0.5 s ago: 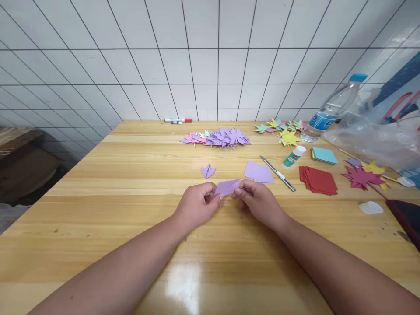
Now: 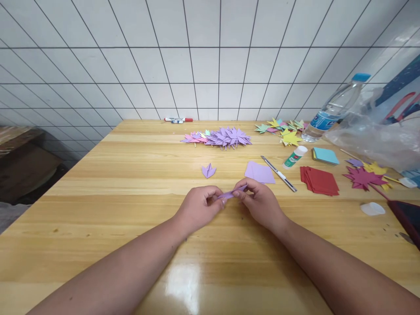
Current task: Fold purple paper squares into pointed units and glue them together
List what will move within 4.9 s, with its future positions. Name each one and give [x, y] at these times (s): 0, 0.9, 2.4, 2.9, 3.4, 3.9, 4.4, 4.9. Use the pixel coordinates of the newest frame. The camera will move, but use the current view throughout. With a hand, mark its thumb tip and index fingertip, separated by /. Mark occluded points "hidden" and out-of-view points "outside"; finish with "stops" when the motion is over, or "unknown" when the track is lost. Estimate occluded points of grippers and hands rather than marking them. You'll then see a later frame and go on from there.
purple origami paper: [228, 195] [235, 194] [235, 201] [231, 202] [232, 202] [232, 203] [232, 203] [234, 196]
right hand: [235, 191]/[235, 193] [237, 193]/[237, 184] [244, 192]/[230, 187] [233, 195]/[228, 199] [233, 193]/[229, 198] [233, 195]/[229, 199] [231, 197]/[232, 201] [235, 194]/[232, 183]

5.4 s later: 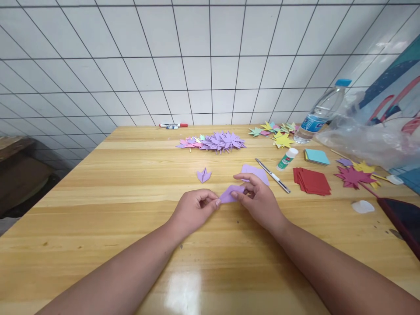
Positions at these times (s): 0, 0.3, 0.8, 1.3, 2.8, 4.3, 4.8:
purple origami paper: [230, 194] [230, 194] [225, 214] [223, 208] [225, 208] [223, 203] [223, 199]
left hand: [220, 202]/[219, 207] [221, 206]/[219, 212] [224, 205]/[222, 203] [220, 200]/[219, 199] [221, 199]/[220, 207] [220, 197]/[221, 201] [223, 204]/[223, 191]
right hand: [233, 193]/[234, 179] [234, 192]/[234, 178] [229, 210]/[222, 185] [228, 201]/[226, 196] [231, 199]/[226, 192] [227, 204]/[230, 208] [228, 199]/[229, 203]

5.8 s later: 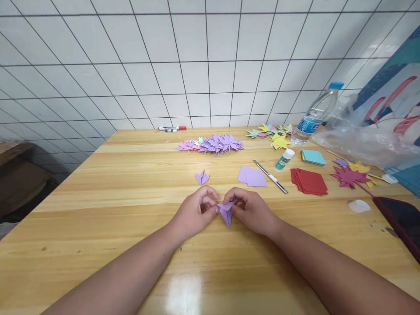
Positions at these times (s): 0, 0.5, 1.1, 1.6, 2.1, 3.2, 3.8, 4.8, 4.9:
purple origami paper: [226, 212] [225, 213] [225, 214] [225, 216] [225, 212] [221, 196] [220, 195] [222, 202] [222, 204]
left hand: [220, 208]/[216, 202] [218, 202]/[215, 195] [218, 201]/[218, 194] [218, 204]/[219, 197] [219, 204]/[220, 206] [218, 196]/[217, 198] [219, 204]/[219, 187] [221, 203]/[226, 200] [221, 203]/[226, 201]
right hand: [230, 206]/[225, 206] [228, 204]/[222, 207] [230, 206]/[222, 209] [225, 204]/[227, 212] [228, 200]/[226, 207] [233, 198]/[227, 185] [230, 203]/[225, 199] [230, 207]/[226, 196] [229, 208]/[226, 196]

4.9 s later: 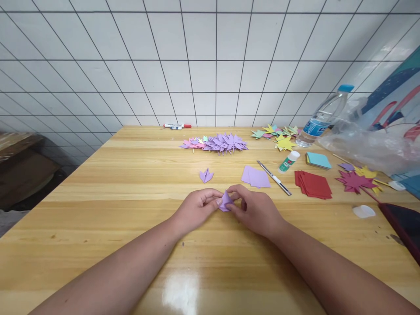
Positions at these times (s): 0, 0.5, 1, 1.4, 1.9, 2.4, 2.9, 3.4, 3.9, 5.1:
purple origami paper: [224, 202] [225, 202] [226, 202] [228, 203] [227, 200] [227, 210] [227, 211] [226, 210] [227, 212] [227, 208]
left hand: [224, 201]/[229, 199] [222, 200]/[228, 199] [220, 201]/[223, 191] [217, 207]/[224, 191] [223, 203]/[223, 207] [224, 206]/[225, 210] [224, 205]/[226, 208] [224, 202]/[225, 209] [223, 205]/[224, 210] [221, 201]/[223, 204]
right hand: [231, 207]/[229, 195] [234, 199]/[227, 185] [233, 192]/[226, 198] [231, 197]/[234, 202] [228, 204]/[226, 205] [229, 203]/[226, 201] [235, 204]/[227, 206] [235, 204]/[227, 208] [226, 203]/[228, 209] [229, 199]/[229, 205]

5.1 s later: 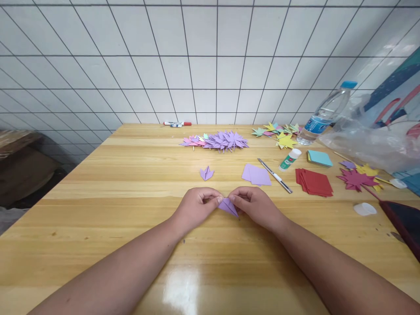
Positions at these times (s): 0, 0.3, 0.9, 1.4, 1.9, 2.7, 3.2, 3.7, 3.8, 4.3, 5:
purple origami paper: [228, 206] [229, 211] [228, 205] [228, 201] [222, 189] [227, 191] [222, 189] [226, 190] [227, 190] [227, 191] [226, 197]
right hand: [230, 197]/[229, 203] [232, 202]/[233, 209] [231, 203]/[226, 198] [232, 201]/[232, 176] [237, 199]/[232, 182] [230, 196]/[232, 197] [234, 202]/[222, 199] [229, 200]/[230, 201] [230, 199]/[230, 201] [226, 200]/[228, 189] [226, 201]/[231, 208]

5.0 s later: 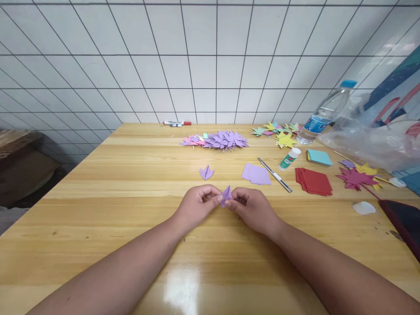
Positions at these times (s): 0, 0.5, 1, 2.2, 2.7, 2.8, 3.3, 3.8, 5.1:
purple origami paper: [226, 196] [228, 200] [224, 195] [222, 193] [221, 191] stops
left hand: [225, 198]/[225, 201] [224, 200]/[226, 202] [225, 199]/[226, 196] [226, 198]/[224, 192] [225, 197]/[223, 193] [225, 197]/[223, 193] [227, 200]/[227, 192] stops
right hand: [226, 200]/[231, 207] [228, 199]/[228, 204] [233, 201]/[228, 197] [233, 198]/[227, 199] [231, 199]/[224, 200] [232, 198]/[226, 200] [232, 200]/[224, 197] [230, 196]/[228, 193] [234, 201]/[219, 193]

